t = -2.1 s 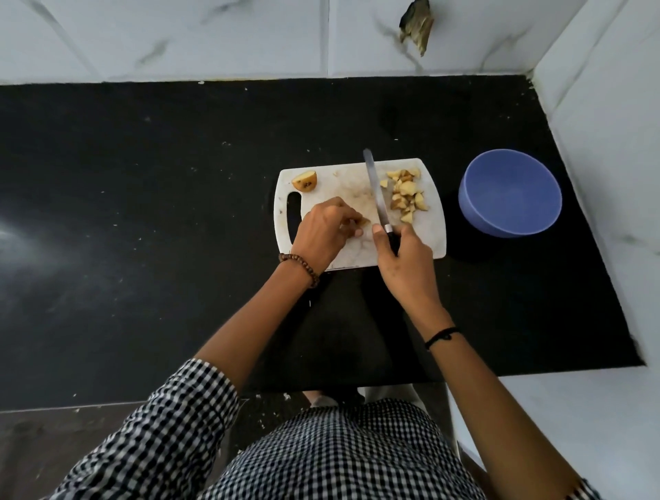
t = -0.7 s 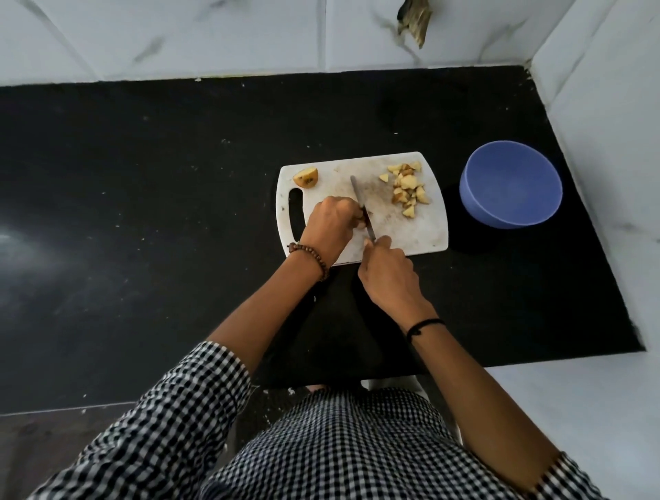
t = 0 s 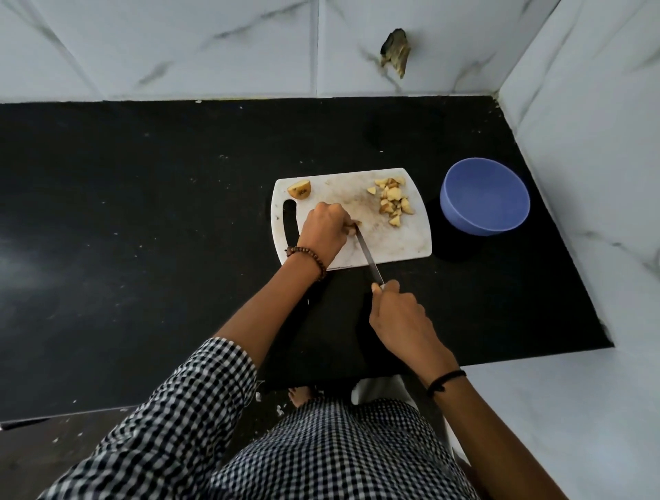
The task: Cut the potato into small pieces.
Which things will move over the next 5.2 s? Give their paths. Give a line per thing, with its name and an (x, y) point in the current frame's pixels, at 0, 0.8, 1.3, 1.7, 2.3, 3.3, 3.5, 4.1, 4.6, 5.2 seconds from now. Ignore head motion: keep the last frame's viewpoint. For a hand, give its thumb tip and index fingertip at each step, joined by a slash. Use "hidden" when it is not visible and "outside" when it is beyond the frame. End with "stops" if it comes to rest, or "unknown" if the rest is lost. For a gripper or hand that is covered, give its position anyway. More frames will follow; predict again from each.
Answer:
black-handled kitchen knife: (378, 278) (375, 189) (355, 198) (370, 194) (362, 198) (391, 193) (419, 179) (409, 183) (341, 170) (371, 179)
small potato piece: (353, 225) (352, 226) (349, 229) (343, 225) (346, 229) (345, 232) (372, 219) (382, 215) hidden hidden
large skin-on potato chunk: (299, 190) (299, 190) (299, 190) (299, 190) (299, 190) (299, 190) (299, 190) (299, 190) (303, 188) (331, 214)
left hand: (345, 231)/(350, 228) (348, 235)/(343, 212) (341, 228)/(346, 219) (339, 225)/(350, 213) (338, 230)/(348, 220) (338, 227)/(342, 222) (371, 216)/(367, 212) (375, 223)/(380, 208) (318, 199)/(287, 171) (340, 220)/(334, 208)
right hand: (373, 287)/(381, 300) (362, 237)/(378, 212) (353, 230)/(366, 212) (370, 221)/(382, 211) (361, 225)/(373, 214) (376, 225)/(389, 214) (402, 214)/(416, 203) (407, 219)/(416, 200) (341, 195)/(351, 189) (338, 204)/(355, 200)

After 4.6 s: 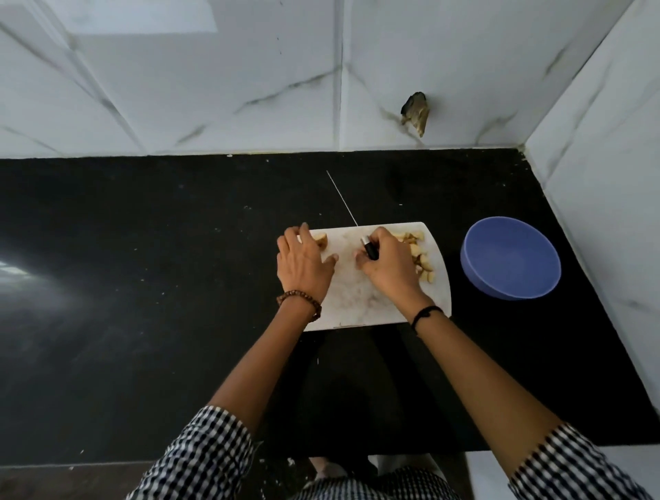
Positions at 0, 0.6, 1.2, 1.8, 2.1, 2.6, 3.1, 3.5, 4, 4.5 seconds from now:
black-handled kitchen knife: (357, 227) (386, 238) (394, 248) (381, 293) (381, 293) (371, 280) (377, 301) (398, 344) (391, 307) (372, 250)
large skin-on potato chunk: (320, 241) (346, 269) (361, 269) (361, 273) (361, 273) (366, 271) (365, 272) (364, 272) (360, 274) (359, 274)
left hand: (333, 253)/(304, 225) (354, 277)/(349, 264) (365, 278)/(360, 260) (365, 276)/(362, 267) (362, 275)/(359, 270) (360, 275)/(358, 270) (358, 275)/(359, 270) (356, 276)/(362, 255) (362, 286)/(357, 264) (352, 283)/(345, 267)
right hand: (356, 251)/(366, 246) (352, 262)/(370, 257) (378, 256)/(386, 259) (377, 300)/(382, 314) (374, 304)/(384, 311) (369, 292)/(377, 295) (373, 310)/(381, 316) (390, 355)/(400, 363) (381, 316)/(393, 330) (363, 285)/(380, 258)

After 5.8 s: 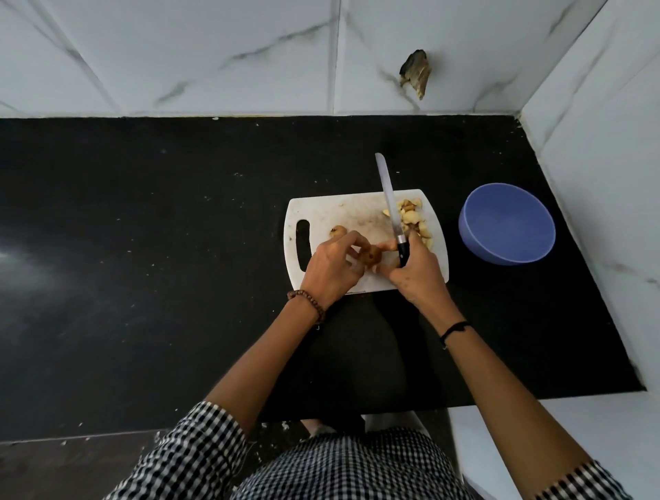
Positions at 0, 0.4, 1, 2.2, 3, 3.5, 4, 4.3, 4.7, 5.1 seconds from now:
black-handled kitchen knife: (396, 219) (397, 217) (387, 266) (390, 298) (404, 270) (377, 208) (390, 199) (393, 246) (387, 267) (384, 270)
large skin-on potato chunk: (370, 255) (370, 249) (369, 249) (369, 248) (368, 252) (352, 258) (361, 253) stops
triangular potato wedge: hidden hidden hidden hidden hidden (368, 242) (351, 221) stops
left hand: (361, 265)/(366, 250) (366, 258)/(364, 244) (364, 253)/(364, 247) (364, 254)/(364, 247) (355, 263)/(359, 254) (355, 259)/(349, 250) (362, 254)/(356, 250) (372, 249)/(365, 246) (361, 260)/(362, 252) (364, 257)/(363, 250)
right hand: (375, 261)/(391, 238) (381, 256)/(390, 233) (383, 273)/(384, 293) (384, 307)/(392, 318) (388, 286)/(404, 292) (366, 242)/(386, 219) (377, 225)/(386, 222) (387, 256)/(387, 274) (382, 276)/(385, 291) (381, 281)/(386, 293)

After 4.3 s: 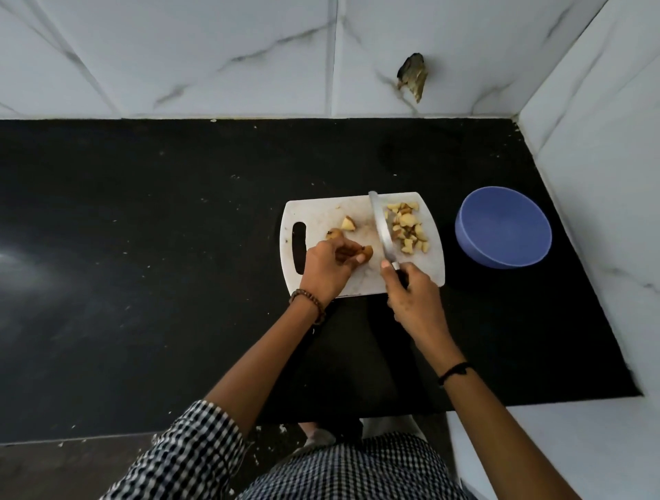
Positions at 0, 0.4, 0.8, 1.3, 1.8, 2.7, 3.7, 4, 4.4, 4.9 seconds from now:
black-handled kitchen knife: (389, 249) (382, 270) (379, 273) (377, 275) (369, 270) (378, 313) (411, 306) (407, 283) (393, 283) (389, 280)
left hand: (367, 252)/(361, 249) (357, 263)/(358, 255) (360, 260)/(359, 252) (355, 259)/(360, 253) (353, 259)/(360, 253) (357, 258)/(353, 250) (374, 258)/(371, 249) (373, 253)/(367, 252) (367, 254)/(367, 245) (368, 257)/(368, 247)
right hand: (383, 259)/(383, 277) (378, 279)/(380, 294) (376, 284)/(381, 296) (369, 287)/(376, 292) (362, 284)/(369, 283) (374, 322)/(378, 329) (404, 307)/(405, 321) (401, 287)/(400, 303) (389, 288)/(386, 305) (386, 288)/(383, 306)

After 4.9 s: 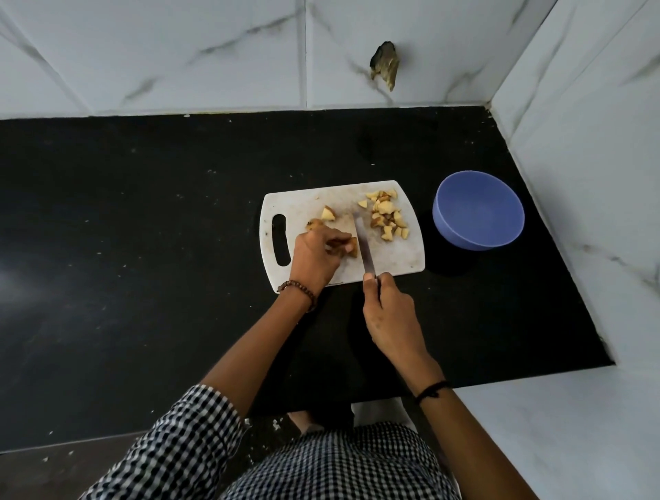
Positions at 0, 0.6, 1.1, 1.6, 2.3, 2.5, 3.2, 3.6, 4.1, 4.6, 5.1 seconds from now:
black-handled kitchen knife: (369, 266) (358, 262) (356, 253) (359, 283) (372, 315) (372, 291) (357, 266) (361, 263) (366, 262) (361, 264) (357, 263)
right hand: (367, 274)/(365, 292) (351, 277)/(357, 274) (346, 265)/(351, 265) (353, 295)/(358, 303) (366, 324)/(366, 341) (365, 299)/(365, 314) (349, 275)/(353, 285) (354, 271)/(356, 281) (358, 267)/(360, 281) (354, 269)/(356, 283) (349, 269)/(352, 284)

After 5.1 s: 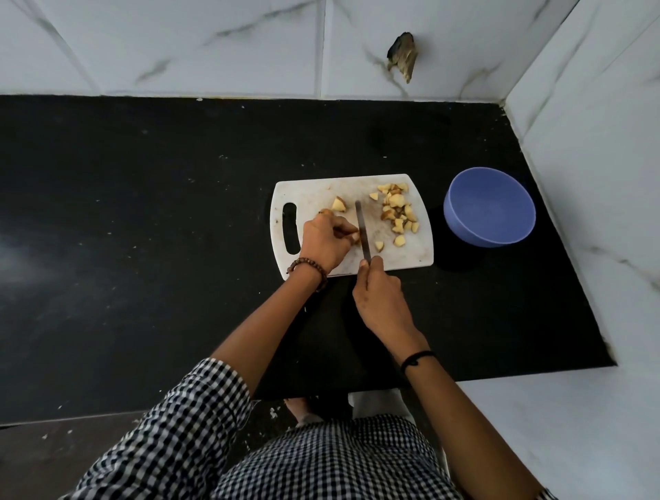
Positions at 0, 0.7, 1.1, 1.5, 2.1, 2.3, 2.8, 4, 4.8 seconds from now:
black-handled kitchen knife: (367, 255) (361, 249) (361, 250) (363, 276) (395, 286) (402, 267) (420, 222) (369, 200) (400, 246)
left hand: (355, 235)/(352, 229) (356, 233)/(355, 232) (356, 235)/(357, 234) (359, 232)/(356, 231) (353, 238)/(358, 230) (355, 246)/(357, 227) (366, 242)/(367, 229) (345, 192)/(329, 189) (341, 195)/(332, 201)
right hand: (360, 260)/(362, 275) (345, 270)/(355, 264) (348, 274)/(355, 267) (355, 287)/(358, 297) (386, 296)/(390, 312) (386, 280)/(397, 293) (379, 258)/(413, 238) (356, 222)/(372, 196) (396, 245)/(383, 268)

